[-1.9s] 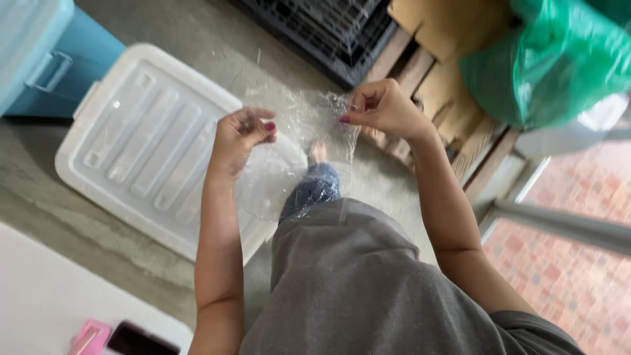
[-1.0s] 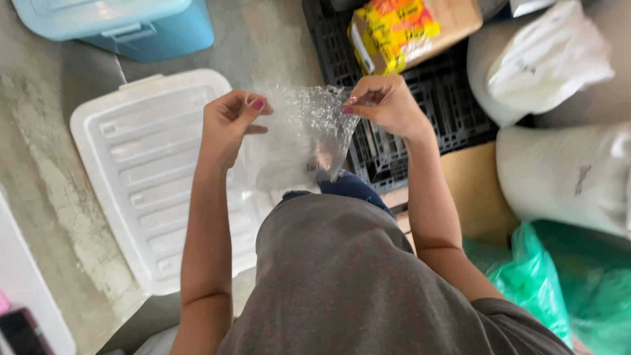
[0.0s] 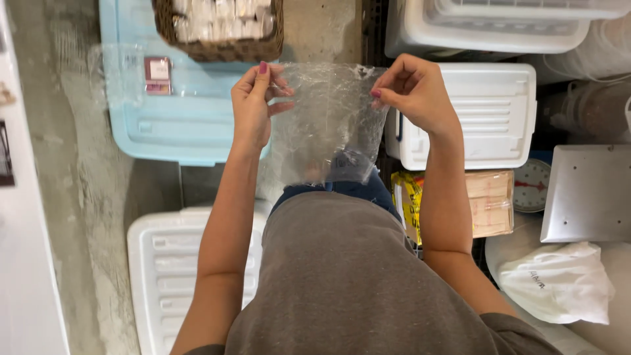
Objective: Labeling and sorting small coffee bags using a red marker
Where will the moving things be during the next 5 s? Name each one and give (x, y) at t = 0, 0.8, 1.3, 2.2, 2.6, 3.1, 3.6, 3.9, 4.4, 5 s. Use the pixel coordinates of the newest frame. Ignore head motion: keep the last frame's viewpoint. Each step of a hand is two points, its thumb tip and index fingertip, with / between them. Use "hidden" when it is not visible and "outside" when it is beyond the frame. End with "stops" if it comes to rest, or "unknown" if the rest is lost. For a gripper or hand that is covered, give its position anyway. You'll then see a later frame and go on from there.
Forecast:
large crinkled clear plastic bag: (325, 123) outside outside outside outside outside outside outside outside outside
left hand: (264, 64)/(282, 72) outside outside outside outside outside outside outside outside outside
right hand: (371, 91)/(385, 88) outside outside outside outside outside outside outside outside outside

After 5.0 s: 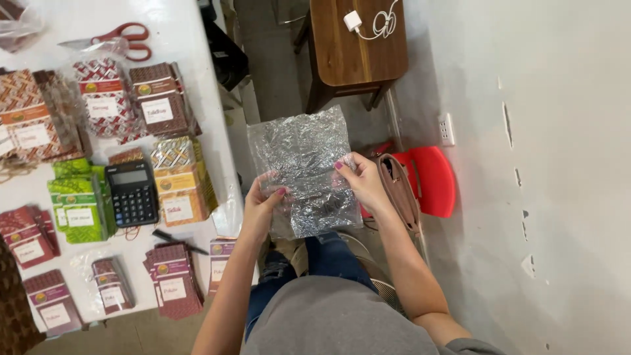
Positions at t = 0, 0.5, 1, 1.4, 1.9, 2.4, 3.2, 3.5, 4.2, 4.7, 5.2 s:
large crinkled clear plastic bag: (306, 173) (288, 123) (274, 62) (241, 53) (222, 44) (219, 39) (237, 49) (235, 99) (178, 302) (170, 319) (138, 337)
red marker: hidden hidden hidden hidden hidden outside outside (257, 35) (194, 240) (173, 255) (126, 276)
left hand: (284, 191)/(275, 174) (271, 142)/(260, 129) (255, 80)/(247, 63) (213, 66)/(209, 50) (194, 56)/(197, 46) (194, 55)/(195, 41) (224, 80)/(216, 58) (234, 137)/(220, 117) (185, 331)/(167, 326) (182, 341)/(168, 337) (102, 350)/(109, 350)
right hand: (333, 164)/(334, 165) (318, 114)/(319, 113) (302, 47)/(302, 49) (245, 4)/(243, 0) (211, 3)/(211, 7) outside outside (221, 30)/(223, 34) (173, 270)/(175, 259) (155, 288)/(159, 278) (96, 310)/(106, 293)

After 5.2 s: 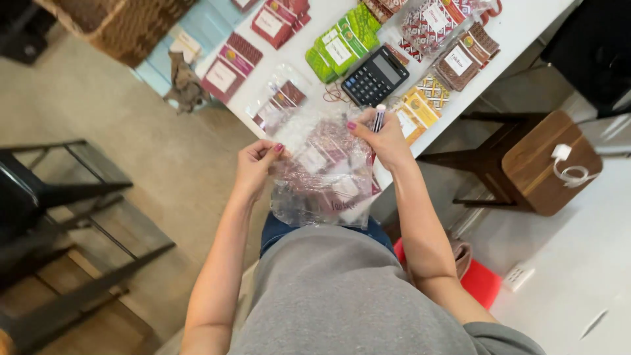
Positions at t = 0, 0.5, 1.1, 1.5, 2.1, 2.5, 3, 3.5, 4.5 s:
large crinkled clear plastic bag: (323, 168) (287, 136) (253, 100) (226, 49) (226, 37) (225, 40) (236, 69) (254, 90) (261, 95)
red marker: (378, 128) (340, 164) (354, 168) (328, 162) (315, 127) (312, 122) (306, 120) stops
left hand: (283, 144)/(282, 149) (258, 117)/(256, 115) (236, 99)/(234, 84) (204, 43)/(209, 26) (204, 30)/(213, 18) (204, 31)/(213, 18) (214, 60)/(221, 46) (232, 81)/(242, 68) (237, 83)/(249, 74)
right hand: (346, 124)/(359, 122) (311, 145)/(317, 147) (356, 150)/(362, 141) (335, 134)/(339, 129) (301, 117)/(318, 104) (302, 115)/(315, 101) (280, 121)/(286, 111) (301, 162)/(313, 165) (284, 155)/(320, 161)

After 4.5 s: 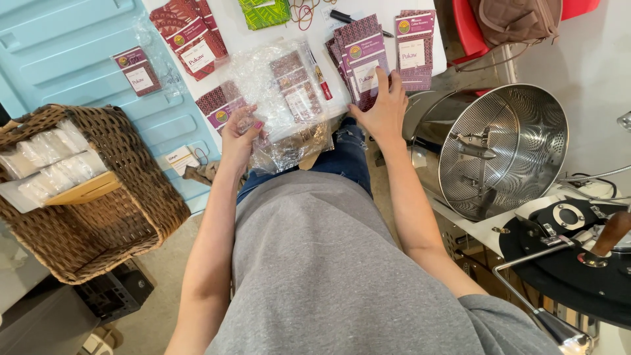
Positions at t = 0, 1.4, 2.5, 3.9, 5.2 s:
large crinkled clear plastic bag: (281, 104) (202, 121) (182, 137) (127, 141) (190, 71)
stack of brown Pukaw coffee labels: (295, 87) (295, 87) (295, 87) (293, 86) (332, 64)
left hand: (262, 123)/(255, 107) (199, 137)/(183, 123) (186, 155)/(171, 138) (143, 163)/(119, 148) (168, 73)/(131, 54)
right hand: (350, 108)/(378, 69) (329, 104)/(330, 94) (297, 101)/(307, 79) (306, 93)/(306, 81) (352, 78)/(350, 59)

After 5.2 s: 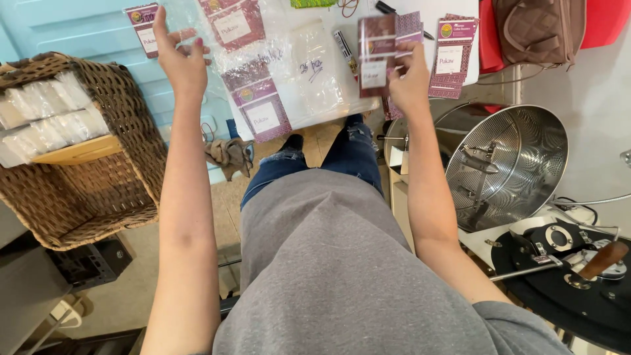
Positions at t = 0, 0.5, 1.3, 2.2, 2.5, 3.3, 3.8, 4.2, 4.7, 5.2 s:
stack of brown Pukaw coffee labels: (376, 56) (359, 84) (390, 68) (377, 67) (409, 37) (354, 65) (342, 67) (360, 60) (365, 64) (363, 67)
small clear plastic bag marked with a count: (317, 71) (317, 71) (323, 74) (309, 97) (306, 138) (292, 124) (296, 124) (300, 124) (311, 133) (319, 134)
left hand: (196, 38)/(161, 10) (254, 56)/(243, 43) (307, 111)/(302, 84) (312, 86)/(315, 51) (331, 95)/(330, 95) (321, 76)/(312, 76) (329, 79)/(326, 79) (316, 79)/(308, 86) (315, 88)/(313, 90) (315, 88)/(314, 91)
right hand: (392, 74)/(395, 54) (377, 98)/(380, 82) (395, 83)/(406, 62) (374, 90)/(379, 68) (389, 59)/(407, 44) (342, 89)/(348, 69) (334, 92)/(334, 69) (353, 78)/(358, 64) (354, 77)/(351, 69) (352, 82)/(362, 64)

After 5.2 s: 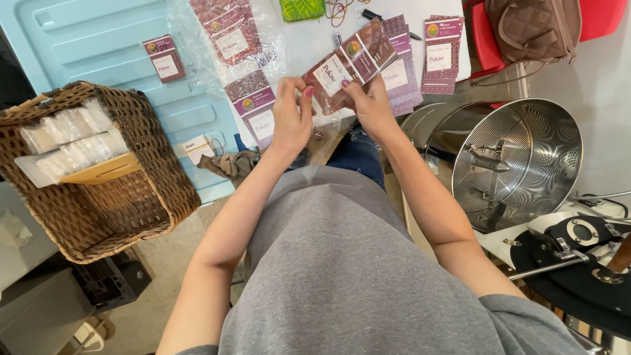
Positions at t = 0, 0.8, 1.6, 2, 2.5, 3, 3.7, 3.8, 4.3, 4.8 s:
stack of brown Pukaw coffee labels: (349, 66) (347, 67) (300, 96) (300, 106) (297, 102) (299, 100) (294, 94) (297, 93) (301, 99) (297, 100)
small clear plastic bag marked with a count: (314, 133) (274, 85) hidden hidden hidden hidden hidden hidden hidden hidden
left hand: (306, 88)/(305, 92) (271, 51)/(270, 54) (289, 77)/(316, 79) (306, 101)/(298, 72) (294, 98)/(299, 71) (303, 95)/(281, 53) (290, 83)/(281, 59) (295, 89)/(289, 57) (295, 97)/(285, 73) (288, 98)/(282, 79)
right hand: (341, 81)/(349, 65) (349, 76)/(349, 66) (318, 96)/(334, 64) (304, 123)/(310, 82) (311, 116)/(301, 105) (301, 158)/(298, 79) (303, 127)/(300, 86) (310, 91)/(318, 69) (314, 88)/(323, 89) (310, 88)/(315, 89)

